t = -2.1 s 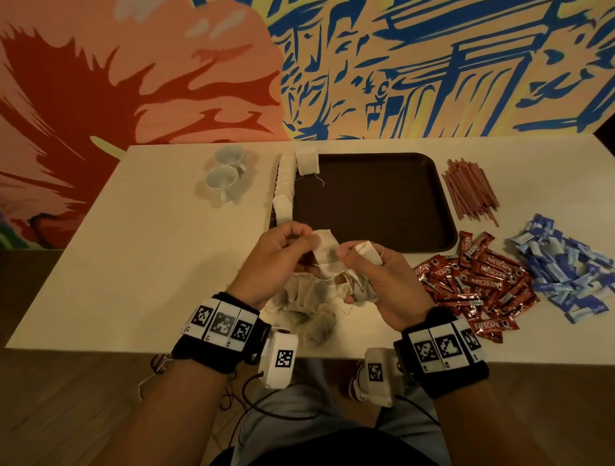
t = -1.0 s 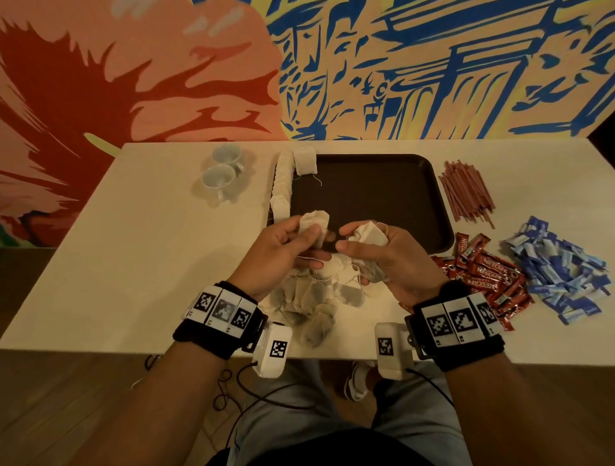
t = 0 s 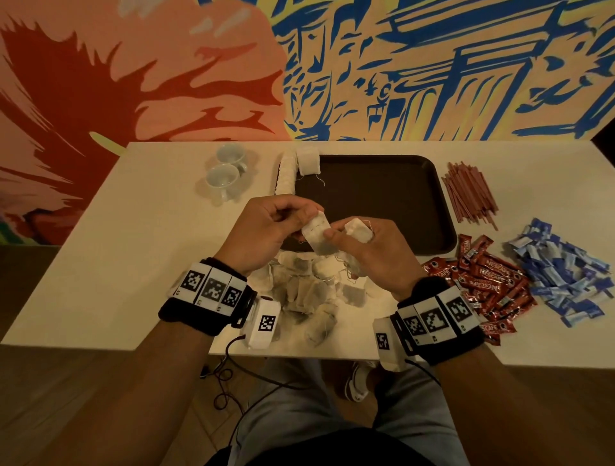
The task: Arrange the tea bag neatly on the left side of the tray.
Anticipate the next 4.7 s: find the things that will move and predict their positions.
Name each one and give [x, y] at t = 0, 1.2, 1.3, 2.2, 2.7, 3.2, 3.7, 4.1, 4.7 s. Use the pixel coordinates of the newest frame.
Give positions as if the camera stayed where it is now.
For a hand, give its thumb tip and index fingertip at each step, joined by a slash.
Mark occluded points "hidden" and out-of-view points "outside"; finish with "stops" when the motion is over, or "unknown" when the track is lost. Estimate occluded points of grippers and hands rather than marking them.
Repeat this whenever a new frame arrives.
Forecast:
bunch of white tea bags: [357, 235] [370, 199] [369, 197] [353, 182] [352, 172] [355, 182] [348, 185] [339, 205] [381, 174]
white tea bag: [318, 233] [281, 200] [282, 204] [284, 213] stops
white tea bag: hidden hidden hidden hidden hidden [341, 174] [314, 196] [305, 209] [339, 176]
left hand: [309, 210]/[319, 209] [279, 185]/[276, 187] [281, 199]/[278, 199] [287, 200]/[286, 192] [346, 159]/[345, 149] [327, 158]/[324, 159] [308, 174]/[302, 174] [306, 185]/[301, 189] [327, 179]/[321, 171]
right hand: [330, 228]/[326, 233] [345, 188]/[344, 189] [346, 187]/[344, 188] [340, 163]/[333, 176] [347, 139]/[331, 168] [346, 154]/[332, 175] [321, 184]/[321, 186] [300, 215]/[315, 195] [342, 192]/[345, 185]

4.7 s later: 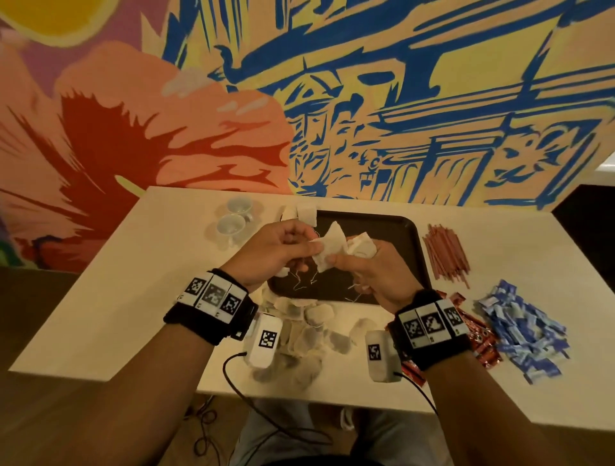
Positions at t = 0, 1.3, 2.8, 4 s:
bunch of white tea bags: [362, 247] [381, 246] [342, 218] [379, 234]
white tea bag: [330, 246] [338, 252] [323, 204] [308, 224]
left hand: [320, 248]/[316, 241] [316, 218]/[320, 225] [316, 196]/[313, 199] [310, 217]/[308, 215]
right hand: [331, 259]/[334, 252] [354, 252]/[353, 250] [320, 211]/[317, 218] [365, 219]/[359, 229]

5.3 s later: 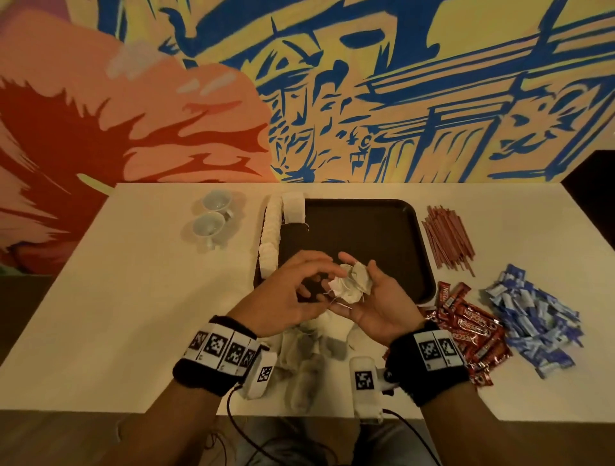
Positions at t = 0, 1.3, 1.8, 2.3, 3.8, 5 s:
bunch of white tea bags: [352, 282] [356, 278] [361, 285] [347, 278] [348, 279] [358, 246]
white tea bag: hidden [301, 272] [290, 285] [306, 272] [312, 278] [292, 217]
left hand: [329, 310]/[346, 275] [286, 259]/[290, 259] [279, 270]/[283, 270] [303, 282]/[303, 259] [294, 275]/[304, 279] [294, 213]/[294, 211]
right hand: [370, 260]/[337, 257] [332, 275]/[324, 269] [336, 292]/[333, 287] [316, 283]/[318, 281] [318, 282]/[319, 284] [336, 241]/[334, 242]

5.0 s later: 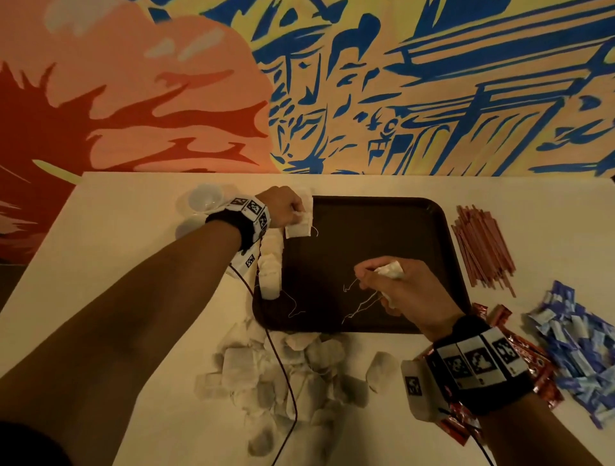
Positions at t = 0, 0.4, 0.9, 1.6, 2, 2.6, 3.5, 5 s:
bunch of white tea bags: [389, 276] [383, 267] [396, 294] [381, 412] [379, 411] [370, 445] [400, 388] [383, 340]
white tea bag: hidden hidden hidden hidden hidden [351, 429] [339, 421] [340, 381]
left hand: [300, 216]/[300, 213] [303, 207]/[301, 202] [307, 193]/[305, 194] [372, 415]/[364, 382] [352, 405]/[352, 380] [375, 439]/[351, 396] [342, 437]/[328, 381] [346, 374]/[349, 352]
right hand: [360, 269]/[357, 269] [358, 255]/[351, 258] [395, 250]/[364, 270] [400, 344]/[333, 354] [388, 346]/[338, 356] [371, 367]/[341, 352] [359, 402]/[364, 372] [343, 371]/[358, 323]

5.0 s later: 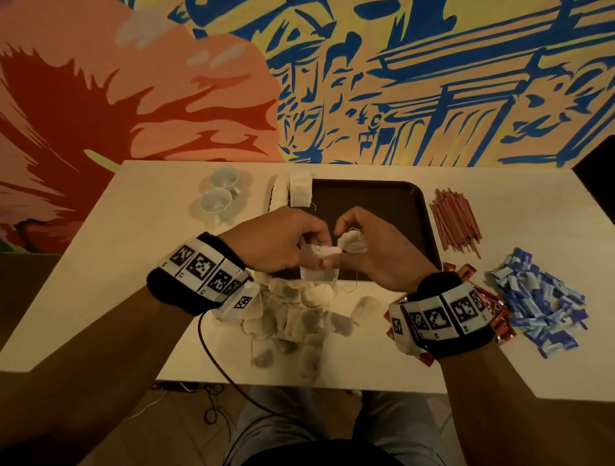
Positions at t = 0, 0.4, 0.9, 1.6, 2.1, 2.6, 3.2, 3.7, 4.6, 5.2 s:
bunch of white tea bags: [352, 242] [384, 230] [385, 231] [376, 232] [360, 258] [347, 299] [350, 303] [365, 297] [363, 268] [366, 261]
white tea bag: [320, 261] [304, 187] [300, 201] stops
white tea bag: hidden hidden hidden hidden hidden hidden hidden [321, 278] [320, 290] [319, 292]
left hand: [326, 266]/[329, 253] [306, 184]/[307, 178] [299, 198]/[302, 194] [300, 187]/[301, 180] [316, 229]/[317, 222] [341, 294]/[344, 287] [334, 281]/[331, 282] [301, 259]/[302, 262] [315, 287]/[314, 275] [316, 290]/[315, 269]
right hand: [323, 261]/[335, 234] [364, 233]/[366, 224] [375, 241]/[370, 222] [366, 237]/[362, 219] [347, 260]/[341, 248] [325, 313]/[327, 282] [342, 275]/[329, 288] [355, 286]/[340, 275] [338, 258]/[332, 258] [334, 253]/[330, 253]

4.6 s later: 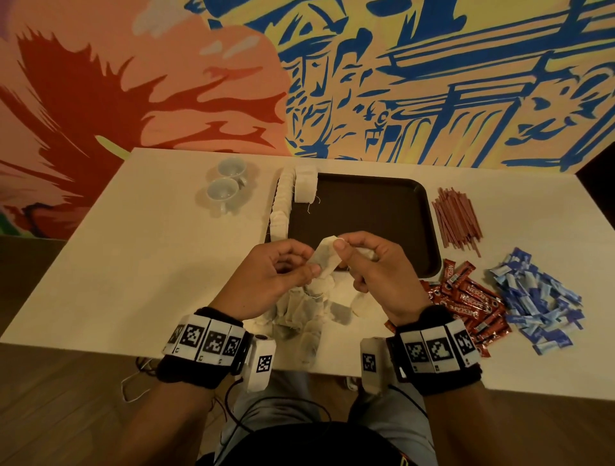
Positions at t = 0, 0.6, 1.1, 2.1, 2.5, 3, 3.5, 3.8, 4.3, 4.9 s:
bunch of white tea bags: [365, 254] [368, 246] [359, 249] [372, 262] [361, 261] [353, 273] [341, 287] [338, 292] [360, 293] hidden
white tea bag: [325, 257] [325, 255] [320, 261] [272, 237] stops
left hand: [317, 270]/[317, 259] [318, 272]/[319, 252] [325, 264]/[312, 267] [275, 239]/[278, 237] [275, 235]/[279, 231] [282, 234]/[283, 225] [327, 286]/[328, 267] [327, 283]/[328, 275] [319, 257]/[324, 250] [330, 258]/[326, 233]
right hand: [341, 242]/[335, 243] [338, 237]/[333, 237] [325, 244]/[322, 244] [371, 235]/[356, 244] [360, 232]/[344, 242] [353, 262]/[339, 251] [342, 274]/[335, 258] [338, 276]/[328, 258] [363, 238]/[323, 283] [348, 251]/[337, 256]

